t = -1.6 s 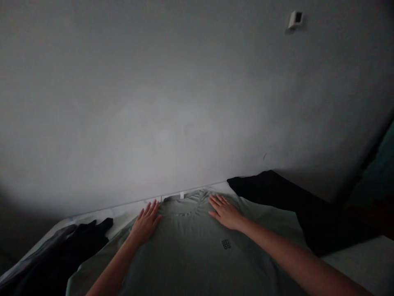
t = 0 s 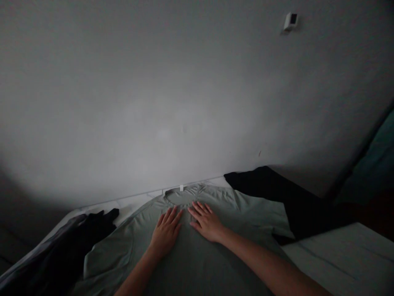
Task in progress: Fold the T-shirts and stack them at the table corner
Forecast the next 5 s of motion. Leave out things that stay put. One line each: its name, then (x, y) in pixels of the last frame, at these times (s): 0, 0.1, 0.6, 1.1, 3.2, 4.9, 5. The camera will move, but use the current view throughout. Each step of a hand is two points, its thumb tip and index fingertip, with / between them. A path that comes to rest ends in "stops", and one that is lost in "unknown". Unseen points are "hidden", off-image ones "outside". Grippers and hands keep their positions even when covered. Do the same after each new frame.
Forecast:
gray-green T-shirt: (190, 251) (190, 251) (190, 251) (190, 251) (195, 287) (194, 279) (194, 279)
left hand: (180, 225)/(183, 211) (168, 225)/(172, 212) (174, 232)/(175, 218) (150, 237)/(149, 221) outside (129, 261)/(133, 253) (141, 229)/(144, 224)
right hand: (190, 222)/(187, 209) (199, 219)/(197, 206) (189, 226)/(187, 213) (214, 220)/(213, 207) (243, 258)/(241, 236) (249, 246)/(241, 236) (226, 225)/(219, 218)

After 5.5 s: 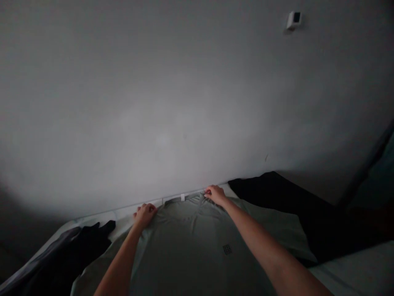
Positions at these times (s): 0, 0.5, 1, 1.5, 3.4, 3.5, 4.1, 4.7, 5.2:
gray-green T-shirt: (190, 253) (192, 259) (193, 273) (193, 273) (193, 273) (193, 273) (193, 273) (198, 293) (196, 292)
left hand: (155, 208)/(154, 210) (154, 206)/(154, 205) (166, 235)/(166, 220) (160, 249)/(158, 231) outside outside outside outside outside
right hand: (207, 193)/(206, 192) (205, 191)/(205, 191) (192, 237)/(190, 220) (201, 237)/(204, 220) outside outside outside outside outside

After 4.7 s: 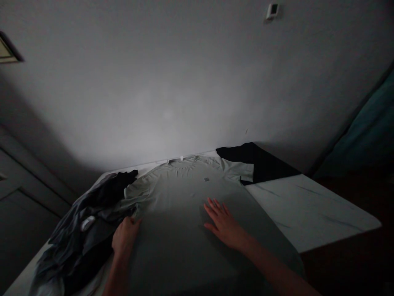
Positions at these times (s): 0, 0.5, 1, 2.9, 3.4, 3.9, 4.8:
right hand: (204, 224)/(202, 206) (206, 222)/(205, 205) (239, 217)/(242, 203) unknown

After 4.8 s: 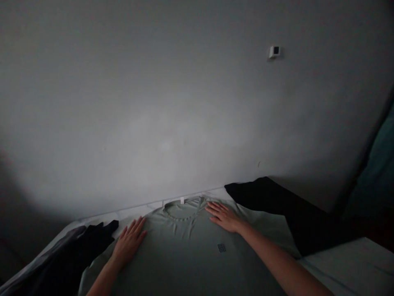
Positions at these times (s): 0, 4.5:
gray-green T-shirt: (191, 255) outside
left hand: (144, 232)/(145, 220) outside
right hand: (210, 218)/(205, 209) (182, 229)/(182, 223)

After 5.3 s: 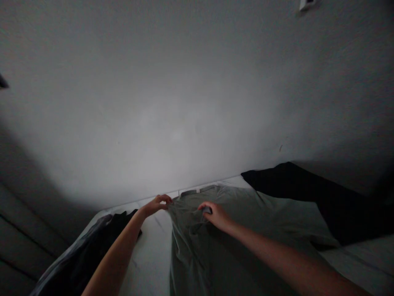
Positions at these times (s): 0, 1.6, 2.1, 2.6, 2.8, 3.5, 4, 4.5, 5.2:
gray-green T-shirt: (231, 247) outside (250, 292) (241, 271) (235, 260) (231, 250) (234, 256) (239, 267) (245, 271)
left hand: (166, 209)/(169, 207) (180, 204)/(181, 202) (176, 199)/(176, 199) (174, 201)/(177, 200) (172, 201)/(176, 201) (174, 198)/(176, 198) (178, 211)/(179, 200) (198, 225)/(198, 210) (201, 227)/(200, 213)

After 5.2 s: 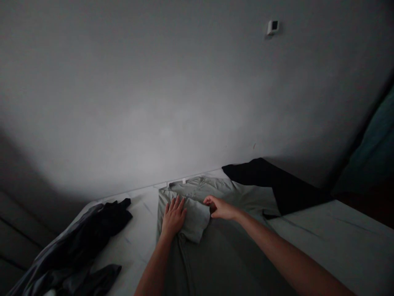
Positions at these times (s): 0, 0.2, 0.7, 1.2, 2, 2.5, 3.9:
gray-green T-shirt: (215, 238) (216, 237) (216, 239) (215, 240) (217, 245) (224, 261) (233, 280)
left hand: (184, 210)/(184, 199) (185, 210)/(184, 199) (185, 210)/(184, 199) (185, 210)/(184, 199) (187, 210)/(186, 199) (176, 225)/(178, 217) outside
right hand: (210, 217)/(204, 206) (210, 214)/(203, 208) (212, 208)/(206, 207) (193, 234)/(193, 242) (178, 289)/(173, 250) outside/(178, 282) outside

